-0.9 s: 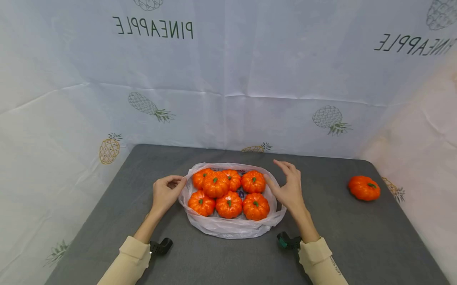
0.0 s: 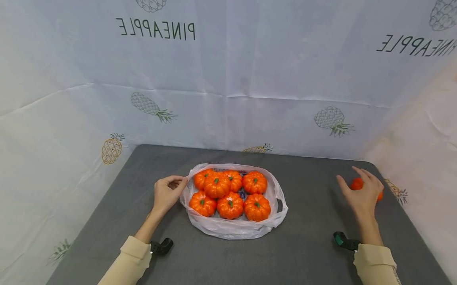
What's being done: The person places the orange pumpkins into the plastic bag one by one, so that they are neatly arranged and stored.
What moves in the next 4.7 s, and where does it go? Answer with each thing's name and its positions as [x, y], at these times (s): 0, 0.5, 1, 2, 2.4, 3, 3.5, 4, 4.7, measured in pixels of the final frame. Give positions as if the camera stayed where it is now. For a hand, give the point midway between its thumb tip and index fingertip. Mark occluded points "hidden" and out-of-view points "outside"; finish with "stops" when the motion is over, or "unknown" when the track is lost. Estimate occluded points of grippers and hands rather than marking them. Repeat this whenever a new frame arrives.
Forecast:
small orange pumpkin: [364, 188] [368, 188] [368, 189] [350, 180] [331, 177] [301, 179] [285, 179] [267, 183] [246, 187]
right hand: [349, 174] [375, 184] [376, 188] [355, 181] [337, 177] [302, 179] [285, 179] [264, 182] [242, 186]

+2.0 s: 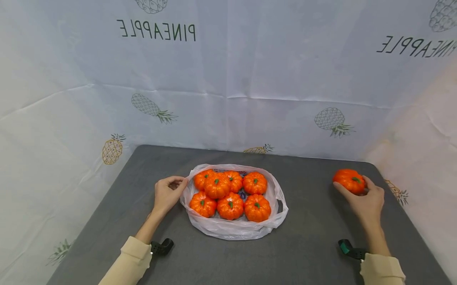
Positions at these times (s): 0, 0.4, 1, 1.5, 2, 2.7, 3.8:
small orange pumpkin: [350, 181] [331, 178] [301, 179] [285, 180] [267, 183] [246, 188] [246, 189]
right hand: [356, 182] [337, 177] [302, 180] [285, 180] [265, 182] [242, 187] [244, 190]

